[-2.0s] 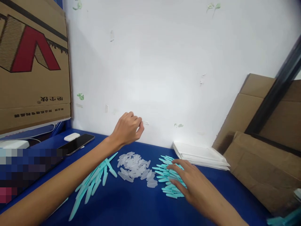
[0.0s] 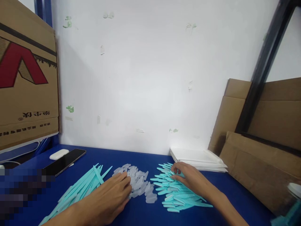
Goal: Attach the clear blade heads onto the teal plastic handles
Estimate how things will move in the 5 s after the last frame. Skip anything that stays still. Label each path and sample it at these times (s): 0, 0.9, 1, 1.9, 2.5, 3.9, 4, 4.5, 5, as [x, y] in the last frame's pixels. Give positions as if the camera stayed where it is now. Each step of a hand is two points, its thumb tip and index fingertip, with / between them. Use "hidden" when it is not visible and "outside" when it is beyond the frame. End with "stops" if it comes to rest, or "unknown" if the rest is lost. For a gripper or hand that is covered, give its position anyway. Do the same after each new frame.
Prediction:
teal plastic handle: [178, 173] [158, 189] [155, 189] [153, 190] [148, 201] [119, 160] [115, 160] [106, 170] hidden
clear blade head: hidden [133, 184] [134, 185] [139, 189] [141, 200] hidden hidden hidden hidden
left hand: [128, 198]/[128, 199] [134, 184]/[136, 186] [136, 183]/[134, 189] [138, 184]/[132, 192] [144, 201]/[143, 203] [106, 177]/[124, 154] [104, 176]/[118, 158] [112, 174]/[108, 184] [107, 183]/[108, 186]
right hand: [173, 176]/[174, 174] [168, 190]/[146, 185] [165, 190]/[146, 184] [156, 192]/[146, 183] [152, 205]/[142, 190] [163, 179]/[156, 171] [162, 181]/[155, 177] [160, 185]/[152, 182] [159, 185]/[153, 185]

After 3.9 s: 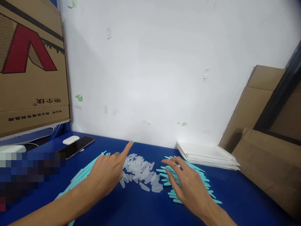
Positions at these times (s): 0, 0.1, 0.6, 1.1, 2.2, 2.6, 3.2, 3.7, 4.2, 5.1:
teal plastic handle: [126, 148] [122, 148] [113, 156] hidden hidden hidden hidden hidden hidden hidden
teal plastic handle: hidden hidden hidden hidden hidden hidden [173, 160] [165, 172] [161, 184] [154, 195]
clear blade head: hidden hidden hidden hidden hidden hidden hidden [143, 171] [147, 178] [148, 192]
left hand: [113, 164]/[131, 143] [111, 162]/[125, 146] [119, 161]/[115, 170] [114, 169]/[115, 171] [131, 177]/[129, 171] [127, 177]/[126, 178] [134, 172]/[134, 175] [145, 172]/[145, 172] [148, 175]/[142, 181] [153, 189]/[146, 196]
right hand: [171, 170]/[163, 162] [170, 172]/[162, 168] [168, 176]/[160, 172] [167, 176]/[160, 175] [180, 170]/[178, 166] [182, 169]/[180, 171] [193, 169]/[172, 159] [168, 177]/[158, 167] [164, 186]/[154, 178] [161, 196]/[148, 186]

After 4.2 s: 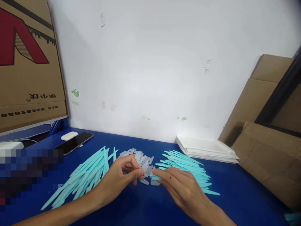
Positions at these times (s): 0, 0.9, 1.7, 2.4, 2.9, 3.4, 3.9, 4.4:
teal plastic handle: [159, 178] [152, 189] [153, 178] [113, 160] [115, 168] [115, 168] hidden hidden
clear blade head: [145, 173] [146, 186] [143, 175] [113, 175] [115, 177] [115, 177] hidden hidden
teal plastic handle: hidden hidden hidden hidden hidden [160, 175] [161, 174] [152, 177]
clear blade head: hidden hidden hidden [121, 179] [121, 179] [121, 179] [121, 179] [132, 174]
left hand: [146, 169]/[139, 175] [151, 183]/[144, 190] [147, 173]/[146, 179] [118, 132]/[115, 143] [121, 145]/[114, 151] [122, 158]/[119, 161] unknown
right hand: [162, 180]/[152, 172] [159, 190]/[146, 180] [162, 182]/[150, 175] [166, 172]/[157, 166] [164, 174]/[155, 170] [162, 175]/[153, 169] [160, 178]/[154, 171] [161, 179]/[151, 172]

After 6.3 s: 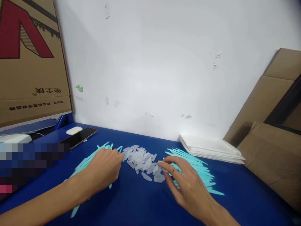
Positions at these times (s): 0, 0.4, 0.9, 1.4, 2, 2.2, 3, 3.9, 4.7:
pile of capped teal handles: [87, 163] [95, 176] [94, 178] [93, 178] [92, 178] [92, 175] hidden [90, 165] [90, 165]
teal plastic handle: [119, 153] [125, 167] [125, 167] [125, 167] [115, 166] hidden hidden hidden hidden
clear blade head: hidden [129, 181] [129, 181] [129, 181] [112, 183] hidden hidden hidden hidden
left hand: [117, 163]/[115, 170] [111, 151]/[100, 163] [116, 153]/[99, 168] unknown
right hand: [169, 173]/[158, 164] [169, 175]/[158, 169] [169, 177]/[158, 176] [168, 178]/[157, 178] [167, 179]/[157, 180] [166, 180]/[156, 181] [166, 181]/[156, 181] [183, 167]/[180, 158] [182, 163]/[179, 160]

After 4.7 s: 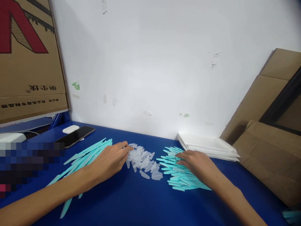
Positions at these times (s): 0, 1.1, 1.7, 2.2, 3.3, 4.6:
teal plastic handle: [178, 158] [163, 165] [158, 171] [158, 167] hidden [103, 176]
clear blade head: [131, 148] [146, 162] [147, 170] [144, 168] [130, 148] hidden
left hand: [127, 152]/[134, 149] [139, 164]/[148, 161] [146, 172]/[154, 171] [146, 166]/[151, 168] [133, 144]/[137, 149] [117, 153]/[119, 151]
right hand: [180, 160]/[177, 158] [175, 164]/[160, 159] [170, 169]/[156, 164] [171, 167]/[158, 160] [171, 163]/[164, 156] [167, 166]/[163, 160]

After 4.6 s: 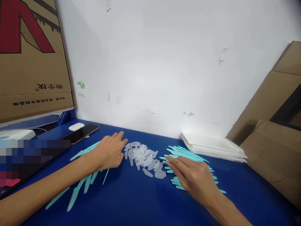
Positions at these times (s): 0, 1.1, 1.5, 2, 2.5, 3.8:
teal plastic handle: [107, 172] [113, 184] stops
teal plastic handle: hidden [166, 157] [165, 165] [164, 168] [162, 172] [160, 174]
clear blade head: hidden [134, 145] [143, 158] [146, 162] [147, 163] [149, 163]
left hand: [120, 151]/[122, 149] [130, 149]/[128, 150] [136, 159]/[142, 161] [137, 162]/[145, 163] [138, 169]/[147, 166] [137, 167]/[146, 166]
right hand: [171, 164]/[167, 159] [174, 164]/[164, 151] [168, 168]/[160, 160] [165, 172]/[157, 160] [163, 177]/[154, 164] [160, 179]/[152, 162]

